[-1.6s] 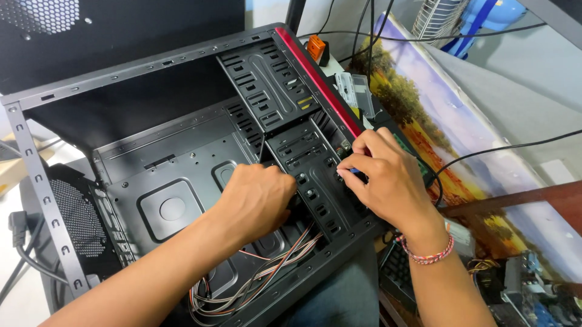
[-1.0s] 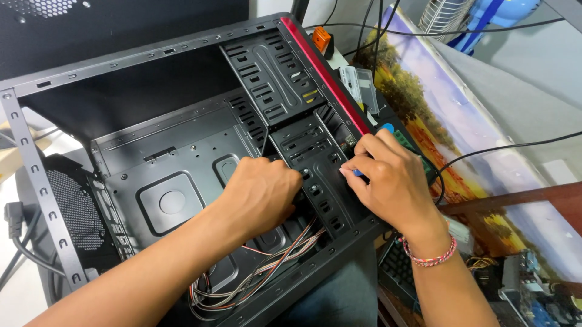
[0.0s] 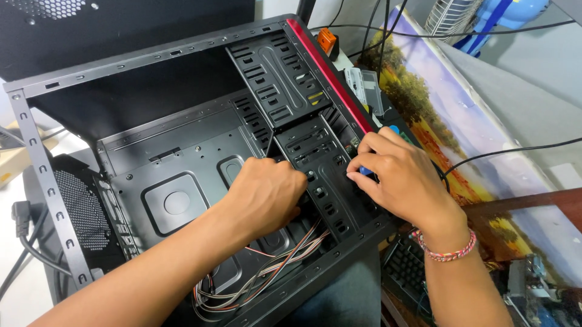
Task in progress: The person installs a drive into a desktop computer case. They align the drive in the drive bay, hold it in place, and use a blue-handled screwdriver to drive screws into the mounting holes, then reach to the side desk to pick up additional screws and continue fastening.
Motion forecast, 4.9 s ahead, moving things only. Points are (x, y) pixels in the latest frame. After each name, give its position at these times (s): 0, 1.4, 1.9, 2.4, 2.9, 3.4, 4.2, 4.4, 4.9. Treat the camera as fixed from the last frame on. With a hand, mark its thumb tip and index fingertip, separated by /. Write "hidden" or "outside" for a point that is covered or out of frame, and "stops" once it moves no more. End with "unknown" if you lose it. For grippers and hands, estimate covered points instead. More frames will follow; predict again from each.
blue-handled screwdriver: (366, 171) (372, 179) (377, 178) (398, 138) (386, 154) (376, 154) (375, 154) (374, 154) (373, 159)
left hand: (290, 207)/(282, 196) (295, 215)/(282, 197) (296, 215)/(283, 196) (300, 221)/(289, 198) (332, 218)/(336, 179) (337, 216)/(341, 179) (336, 215)/(340, 180) (336, 215)/(341, 181) (329, 205)/(331, 171)
right hand: (351, 176)/(357, 171) (360, 184)/(353, 176) (360, 180)/(356, 172) (381, 143)/(371, 127) (372, 149)/(380, 148) (361, 150)/(375, 147) (359, 151)/(373, 147) (358, 152)/(373, 146) (370, 150)/(369, 128)

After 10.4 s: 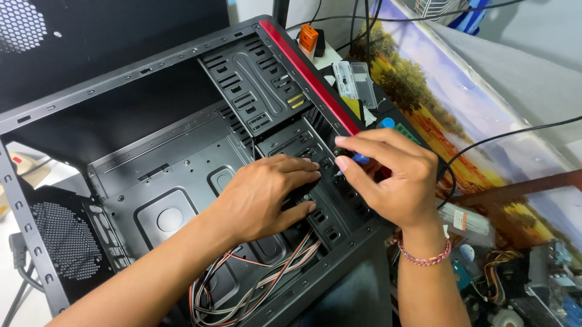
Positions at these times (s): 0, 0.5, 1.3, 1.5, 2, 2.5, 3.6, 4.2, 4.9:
blue-handled screwdriver: (356, 159) (352, 162) (354, 161) (357, 162) (370, 159) (367, 157) (354, 152) (351, 154) (357, 160)
left hand: (310, 208)/(313, 176) (309, 208)/(313, 176) (309, 206)/(312, 178) (310, 207)/(313, 178) (289, 235)/(255, 220) (276, 212)/(256, 217) (271, 207)/(274, 183) (271, 192)/(269, 179) (290, 193)/(297, 169)
right hand: (342, 158)/(345, 137) (345, 158)/(342, 135) (341, 150)/(352, 149) (347, 150)/(358, 148) (362, 144)/(371, 143) (358, 143)/(368, 142) (353, 148)/(362, 135) (350, 157)/(365, 147) (350, 169)/(345, 148)

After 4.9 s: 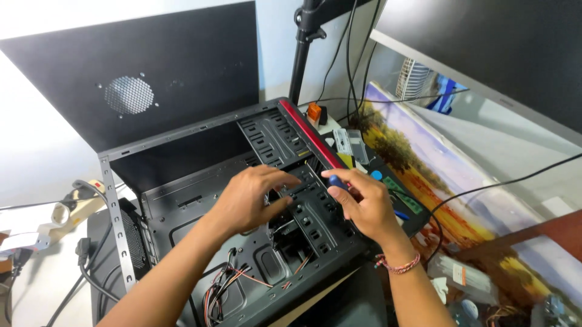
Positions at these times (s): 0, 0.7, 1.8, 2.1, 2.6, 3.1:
blue-handled screwdriver: (336, 182) (350, 178) (386, 190) (377, 200) (381, 209) hidden
left hand: (288, 201)/(294, 185) (339, 164)/(349, 148) (384, 179)/(380, 172) (386, 181)/(377, 172) (381, 181)/(372, 177) (412, 205)/(411, 199)
right hand: (330, 187)/(328, 174) (350, 181)/(348, 177) (382, 196)/(385, 190) (373, 206)/(378, 194) (374, 207)/(376, 199) (419, 234)/(418, 235)

